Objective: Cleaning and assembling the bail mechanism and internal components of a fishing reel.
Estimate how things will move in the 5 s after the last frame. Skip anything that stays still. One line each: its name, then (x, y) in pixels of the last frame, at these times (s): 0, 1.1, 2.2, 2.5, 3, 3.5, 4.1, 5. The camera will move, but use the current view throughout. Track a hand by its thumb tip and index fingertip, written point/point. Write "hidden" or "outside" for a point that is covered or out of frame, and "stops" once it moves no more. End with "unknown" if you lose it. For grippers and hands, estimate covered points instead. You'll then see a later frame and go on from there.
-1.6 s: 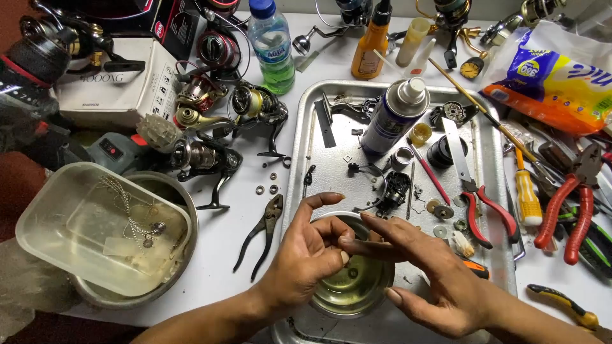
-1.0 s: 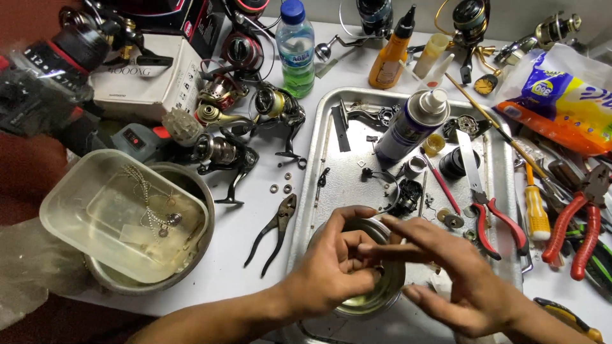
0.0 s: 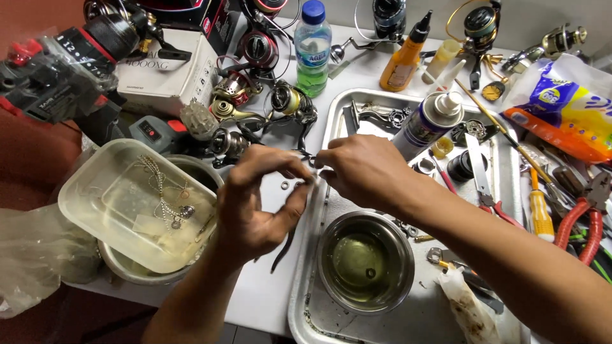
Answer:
small metal ball bearing: (315, 178) (299, 169) (382, 239) (374, 231) (349, 197) (339, 192) (300, 161) (331, 179)
small silver ring bearing: hidden hidden (390, 238) (397, 227) (378, 204) (362, 184) stops
small steel ball bearing: (284, 185) (284, 185) (284, 185) (284, 185) hidden hidden hidden (378, 198)
left hand: (309, 185)/(288, 161) (303, 170)/(273, 149) (380, 244)/(377, 231) (368, 238)/(363, 220) (345, 201)/(330, 176) (336, 196)/(322, 173) (301, 165)/(268, 149) (325, 190)/(326, 158)
right hand: (326, 175)/(329, 171) (299, 191)/(305, 181) (409, 249)/(395, 237) (407, 230)/(395, 223) (363, 195)/(361, 192) (391, 224)/(396, 215) (306, 176)/(310, 180) (386, 200)/(372, 201)

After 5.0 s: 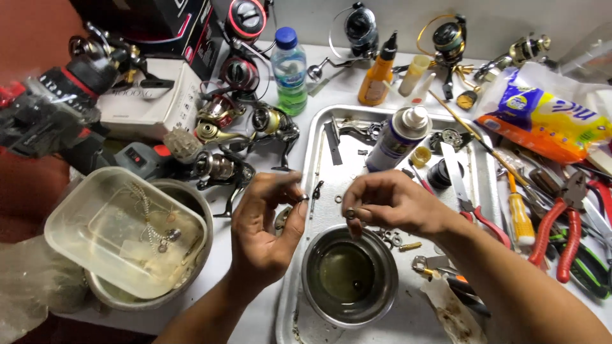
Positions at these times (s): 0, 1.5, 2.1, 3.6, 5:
small steel ball bearing: (350, 213) (299, 207) hidden (275, 194) (266, 188)
left hand: (299, 208)/(297, 178) (300, 221)/(284, 184) (274, 205)/(265, 173) (272, 199)/(260, 169) (264, 197)/(243, 172)
right hand: (358, 214)/(348, 216) (374, 252)/(344, 204) (332, 223)/(295, 180) (326, 201)/(292, 176) (354, 215)/(315, 162)

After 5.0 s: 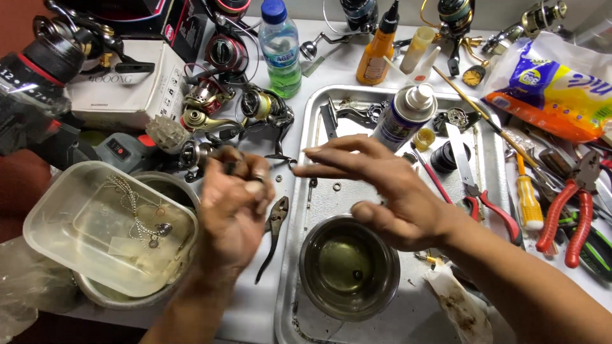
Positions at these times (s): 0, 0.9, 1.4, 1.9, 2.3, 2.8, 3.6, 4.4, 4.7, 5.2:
small steel ball bearing: (258, 179) (340, 182) (344, 166) (362, 169) (359, 164) (364, 168) (367, 174) (373, 181) (384, 186) (407, 182)
left hand: (257, 190)/(233, 162) (339, 192)/(314, 152) (338, 179)/(318, 145) (356, 178)/(337, 144) (350, 175)/(333, 142) (358, 174)/(338, 144) (364, 180)/(345, 150) (366, 185)/(350, 156) (380, 189)/(359, 158) (353, 202)/(365, 168)
right hand: (355, 212)/(311, 152) (404, 254)/(359, 151) (472, 224)/(397, 149) (467, 223)/(396, 149) (495, 217)/(414, 168) (484, 206)/(406, 164) (500, 204)/(420, 157) (450, 209)/(405, 172) (387, 193)/(384, 170) (411, 187)/(410, 178)

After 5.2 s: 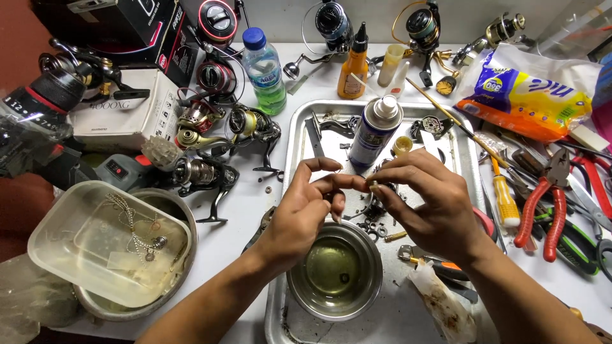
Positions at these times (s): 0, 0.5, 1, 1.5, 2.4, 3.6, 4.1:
small metal ball bearing: hidden hidden hidden hidden (369, 241) (343, 218) (275, 173)
small steel ball bearing: (372, 183) (352, 212) (349, 212) (352, 225) (374, 241) (396, 228) (388, 211)
left hand: (328, 206)/(337, 174) (340, 216)/(340, 179) (345, 221)/(336, 170) (352, 238)/(314, 158) (369, 251)/(371, 233) (338, 225)/(357, 220) (271, 182)/(270, 178)
right hand: (376, 188)/(375, 180) (362, 223)/(359, 206) (363, 217)/(351, 203) (356, 231)/(348, 210) (371, 247)/(376, 216) (395, 236)/(396, 217) (386, 221)/(388, 204)

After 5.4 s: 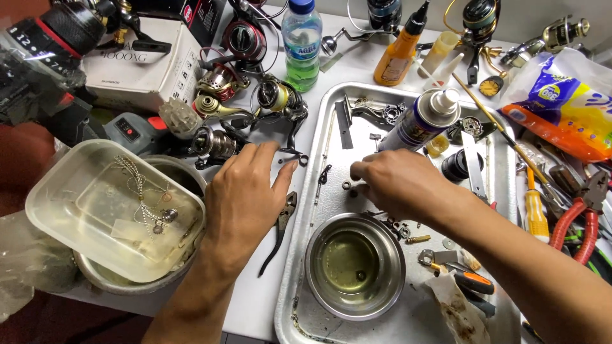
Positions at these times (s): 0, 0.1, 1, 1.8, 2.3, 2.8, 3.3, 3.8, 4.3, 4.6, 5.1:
small steel ball bearing: (353, 192) (353, 192) (346, 180) (362, 233) (346, 218) (370, 225) (374, 235) (386, 254) stops
small dark ball bearing: (361, 275) (361, 275) (361, 275) (361, 275) (361, 275) (370, 270) (383, 264) (399, 256) (397, 258) (397, 258) (396, 253)
left hand: (294, 165)/(278, 149) (293, 162)/(280, 148) (345, 189)/(342, 158) (358, 241)/(360, 179) (343, 225)/(342, 168) (367, 228)/(360, 180) (369, 241)/(368, 193) (378, 258)/(386, 228) (382, 257)/(388, 232) (381, 259)/(389, 238) (380, 258)/(388, 228)
right hand: (367, 194)/(367, 185) (362, 181)/(361, 177) (353, 186)/(352, 174) (408, 283)/(383, 229) (394, 255)/(391, 231) (361, 266)/(374, 271) (369, 271)/(364, 261) (412, 258)/(401, 246) (417, 260)/(399, 247) (418, 260)/(399, 247) (408, 255)/(397, 243)

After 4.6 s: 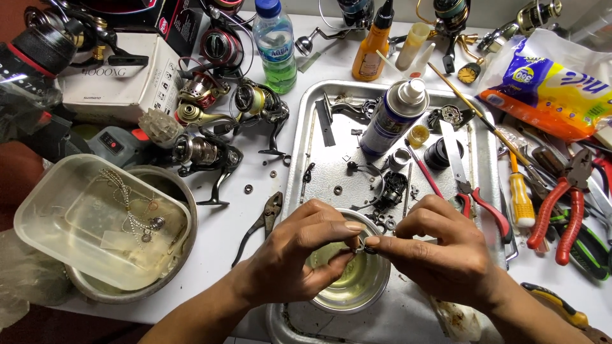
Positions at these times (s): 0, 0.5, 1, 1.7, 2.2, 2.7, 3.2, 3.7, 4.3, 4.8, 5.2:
small steel ball bearing: (358, 248) (358, 248) (349, 223) (338, 217) hidden hidden hidden hidden hidden hidden hidden
small dark ball bearing: (369, 249) (370, 245) (373, 229) (408, 257) hidden hidden hidden hidden hidden hidden hidden
stained white tissue: (458, 320) (458, 320) (458, 320) (458, 320) (441, 292) (490, 325) (443, 275) (451, 297) (450, 292) (455, 298) (454, 281)
left hand: (355, 252)/(352, 230) (352, 251)/(350, 220) (349, 228)/(354, 205) (334, 230)/(328, 194) (330, 207)/(345, 200) (441, 317)/(453, 280) (403, 286)/(410, 264) (415, 285)/(416, 268) (414, 284)/(392, 282) (410, 277)/(383, 285) (404, 259)/(395, 267)
right hand: (388, 250)/(368, 238) (379, 246)/(368, 235) (381, 235)/(373, 230) (420, 271)/(413, 254) (441, 301)/(428, 281) (480, 282)/(464, 270) (433, 259)/(422, 242) (421, 271)/(434, 255) (406, 300)/(404, 253) (419, 292)/(414, 274) (407, 277)/(410, 252)

